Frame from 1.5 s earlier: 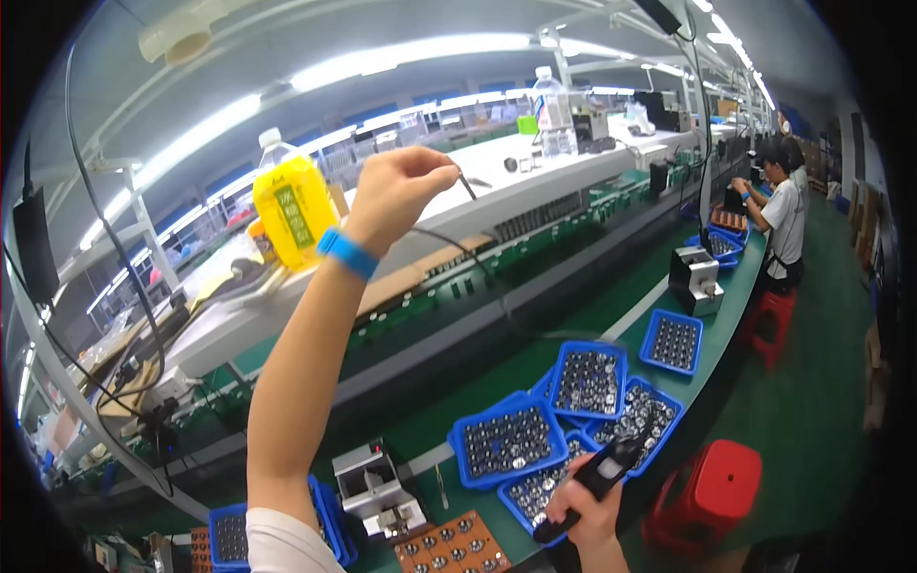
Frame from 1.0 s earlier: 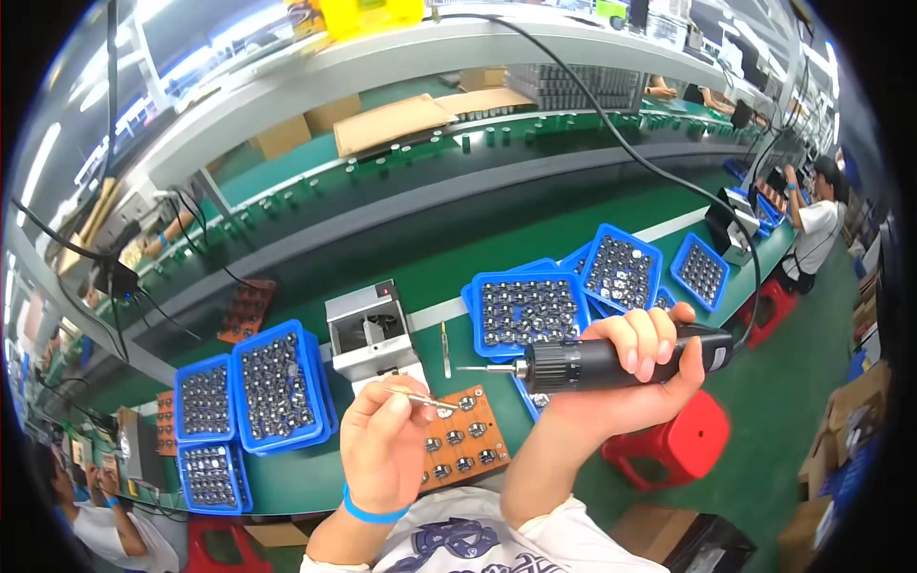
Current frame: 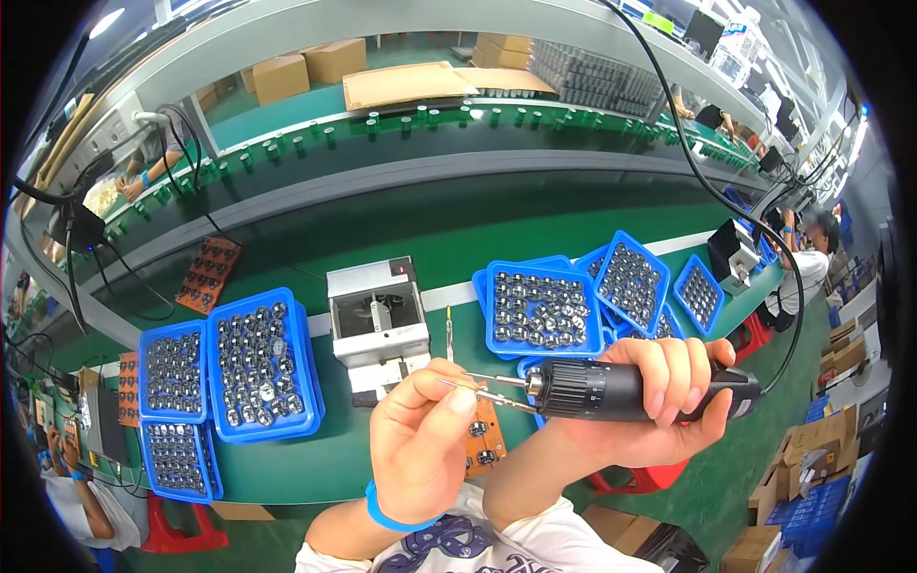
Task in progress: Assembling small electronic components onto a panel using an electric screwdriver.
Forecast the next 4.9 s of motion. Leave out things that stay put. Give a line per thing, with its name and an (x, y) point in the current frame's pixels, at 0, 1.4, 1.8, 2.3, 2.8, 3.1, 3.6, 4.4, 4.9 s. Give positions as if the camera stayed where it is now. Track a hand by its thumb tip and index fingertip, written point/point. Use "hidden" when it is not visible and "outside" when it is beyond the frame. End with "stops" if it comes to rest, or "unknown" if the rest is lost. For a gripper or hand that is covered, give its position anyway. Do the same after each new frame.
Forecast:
black electric screwdriver: (640, 391) (638, 401) (657, 400) (678, 399) (694, 409) (695, 417) (689, 421) stops
metal screwdriver bit: (490, 395) (490, 417) (490, 411) (519, 451) (504, 445) (527, 442) (556, 440) (563, 444) (562, 446)
left hand: (456, 399)/(465, 402) (467, 423)/(459, 421) (469, 417)/(458, 415) (471, 457)/(464, 442) (468, 452)/(471, 427) (504, 448)/(509, 430) (532, 453)/(542, 435) (542, 455)/(550, 438) (542, 459)/(549, 439)

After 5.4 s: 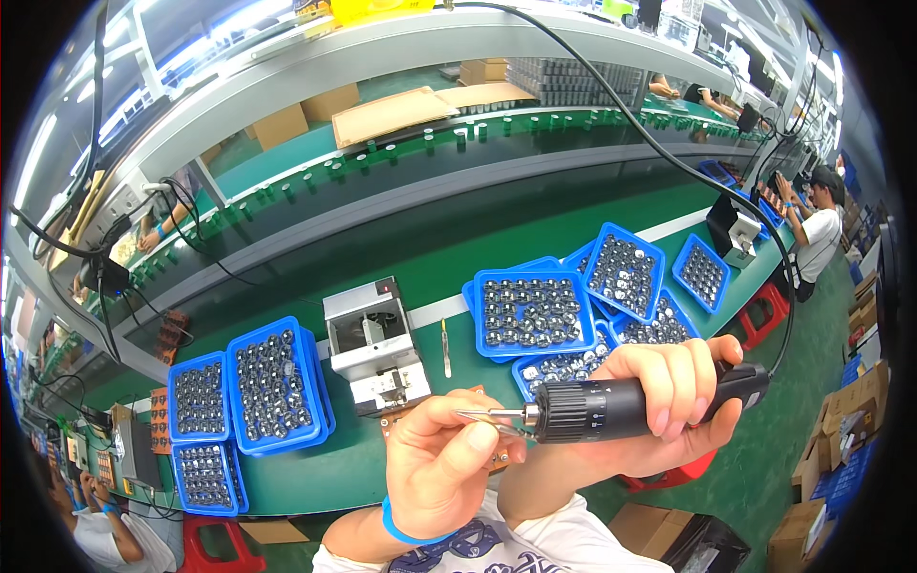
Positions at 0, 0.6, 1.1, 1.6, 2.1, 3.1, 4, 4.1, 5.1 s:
black electric screwdriver: (648, 401) (650, 389) (656, 369) (643, 386) (637, 383) (412, 387) (435, 421) (442, 433) (404, 473)
left hand: (481, 439)/(482, 419) (461, 427)/(465, 411) (567, 138)/(558, 122) (558, 2)/(555, 8) (623, 103)/(635, 90) (377, 469)/(380, 463) (375, 474)/(374, 463) (376, 476)/(374, 463) (421, 500)/(414, 473)
right hand: (739, 404)/(745, 342) (737, 389)/(742, 333) (720, 382)/(683, 325) (699, 381)/(640, 348) (692, 367)/(644, 335) (440, 397)/(383, 328) (439, 423)/(416, 372) (447, 439)/(423, 390) (401, 488)/(387, 450)

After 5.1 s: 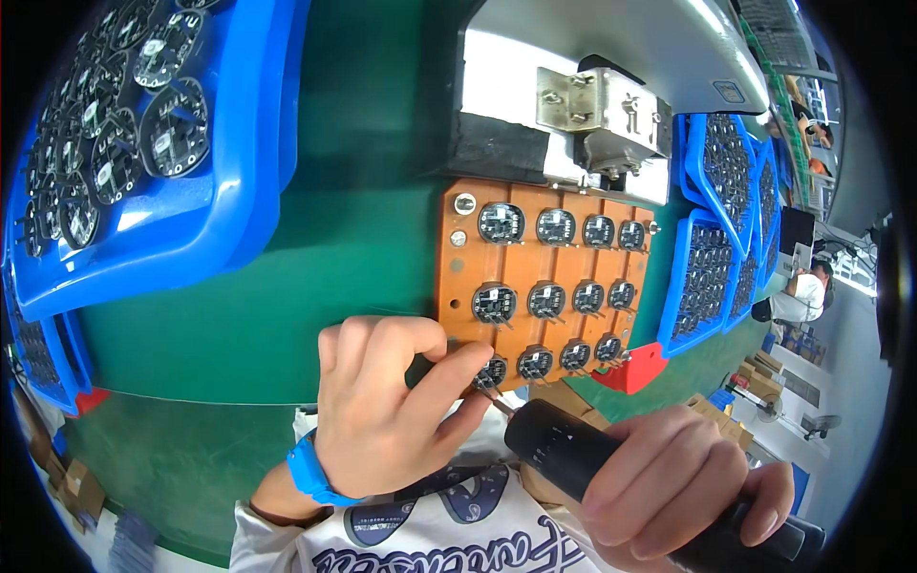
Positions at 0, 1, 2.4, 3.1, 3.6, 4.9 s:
black electric screwdriver: (652, 494) (616, 505) hidden (842, 337) (807, 382) hidden
left hand: (458, 401)/(479, 356) (463, 398)/(481, 363) (501, 350)/(465, 246) (520, 324)/(520, 249) (449, 338)/(387, 217) (510, 276)/(519, 223)
right hand: (692, 570)/(794, 525) outside unknown

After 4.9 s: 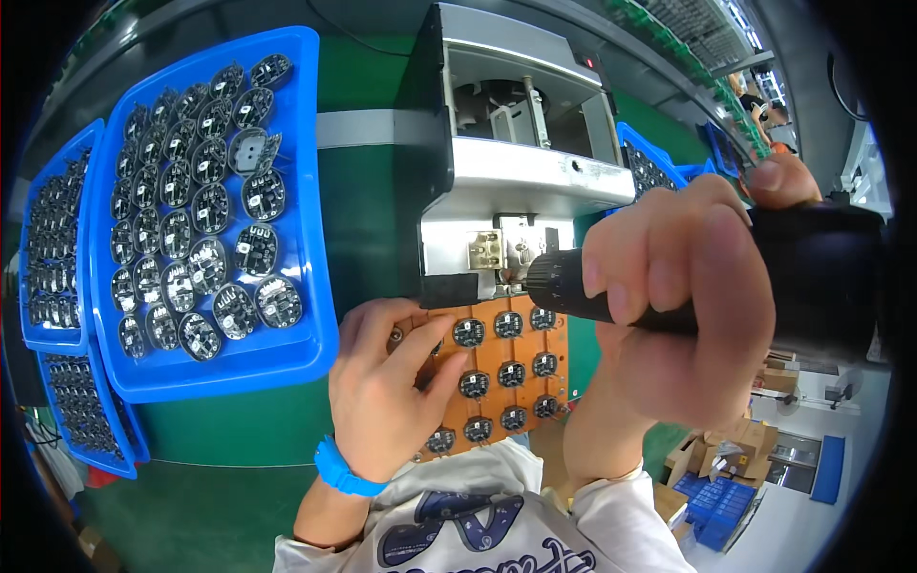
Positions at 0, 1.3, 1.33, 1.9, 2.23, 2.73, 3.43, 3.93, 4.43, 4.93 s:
black electric screwdriver: (702, 284) (637, 315) (630, 311) (599, 305) (603, 310) (678, 284) (563, 330) (585, 339) (585, 220) (539, 339)
orange panel holding round components: (480, 377) (471, 377) (472, 377) (468, 377) (466, 378) (465, 379) (463, 379) (461, 376) stops
right hand: (734, 247)/(741, 150) (643, 281)/(693, 194) (634, 283)/(686, 196) (590, 279)/(641, 215) (573, 278)/(620, 230) (774, 258)/(795, 150) (579, 313)/(634, 211) (646, 328)/(686, 222) (672, 152)/(624, 47) (562, 332)/(620, 230)

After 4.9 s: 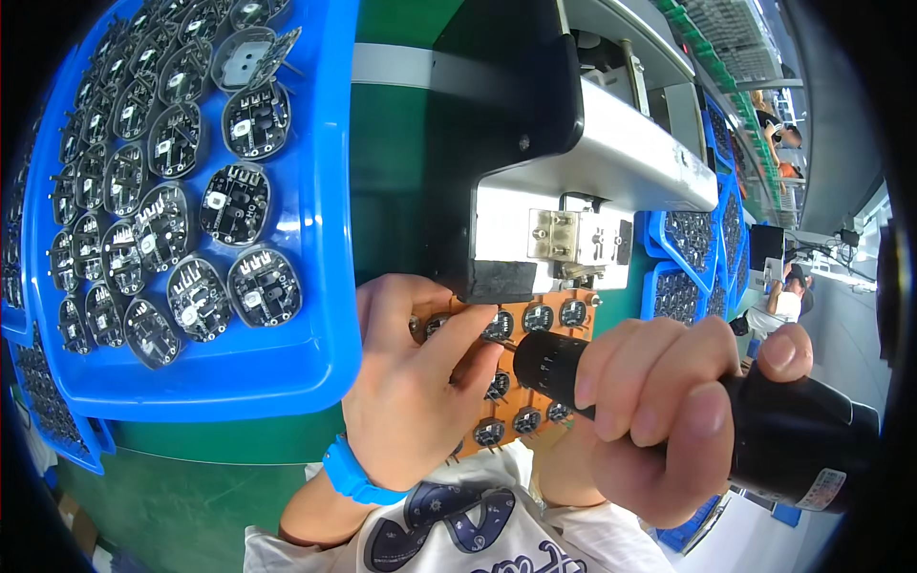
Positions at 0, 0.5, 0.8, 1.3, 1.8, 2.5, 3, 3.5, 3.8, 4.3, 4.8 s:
black electric screwdriver: (688, 408) (675, 412) (676, 435) (795, 370) (731, 450) (732, 435) (689, 458) (685, 462) (690, 461) (771, 390) (690, 488)
orange panel holding round components: (500, 378) (500, 379) (500, 380) (509, 382) (503, 376) (501, 374) (518, 380) (520, 381) (521, 381) (513, 377) (507, 379)
left hand: (472, 359)/(492, 312) (468, 362)/(494, 314) (467, 357)/(497, 314) (482, 382)/(480, 333) (481, 417)/(485, 379) (472, 408)/(486, 379) (484, 413)/(502, 385) unknown
right hand: (717, 411)/(784, 329) (688, 402)/(740, 360) (667, 407)/(724, 373) unknown

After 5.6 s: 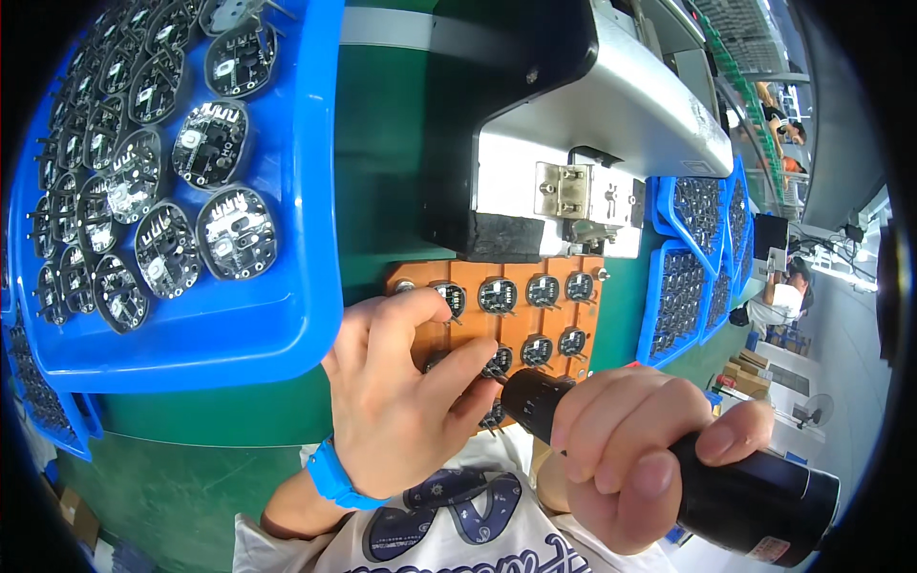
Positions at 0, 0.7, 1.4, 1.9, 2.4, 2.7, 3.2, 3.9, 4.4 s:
black electric screwdriver: (662, 463) (817, 282) (692, 494) (812, 290) (722, 452) (671, 499) (656, 498) (753, 426) (759, 394)
left hand: (457, 392)/(487, 352) (484, 391)/(493, 359) (481, 442)/(490, 408) (478, 434)/(491, 408) (480, 429)/(495, 401) (479, 432)/(497, 404) (483, 435)/(498, 408) (475, 428)/(491, 402) (481, 428)/(496, 398)

